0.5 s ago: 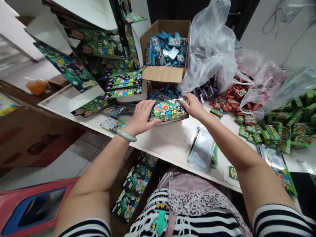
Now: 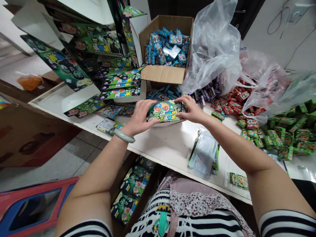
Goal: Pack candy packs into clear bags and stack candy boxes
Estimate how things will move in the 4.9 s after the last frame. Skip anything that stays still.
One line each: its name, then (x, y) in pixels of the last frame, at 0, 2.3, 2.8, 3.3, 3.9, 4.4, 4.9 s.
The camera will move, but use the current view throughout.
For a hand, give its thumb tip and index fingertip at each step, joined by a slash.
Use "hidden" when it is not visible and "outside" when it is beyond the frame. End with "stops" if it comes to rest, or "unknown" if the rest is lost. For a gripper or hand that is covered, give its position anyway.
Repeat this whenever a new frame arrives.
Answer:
green cartoon candy box: (166, 113) hidden hidden (179, 119) (168, 117) stops
right hand: (176, 115)/(174, 102) outside outside (273, 192)/(264, 189) (171, 119)/(172, 106) (172, 119)/(174, 115) (175, 120)/(180, 113)

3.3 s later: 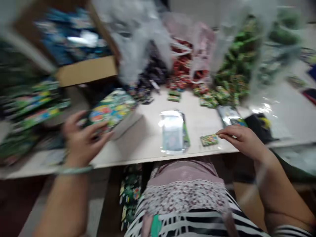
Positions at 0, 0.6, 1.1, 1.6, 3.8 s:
green cartoon candy box: (115, 113) (101, 116) (98, 116) (103, 114) (75, 226)
left hand: (115, 132)/(111, 123) (108, 132)/(108, 124) (107, 131)/(110, 123) (109, 132)/(109, 123) outside
right hand: (219, 136)/(215, 137) (102, 117)/(100, 103) (111, 116)/(107, 111) (117, 116)/(120, 105) (96, 204)/(81, 200)

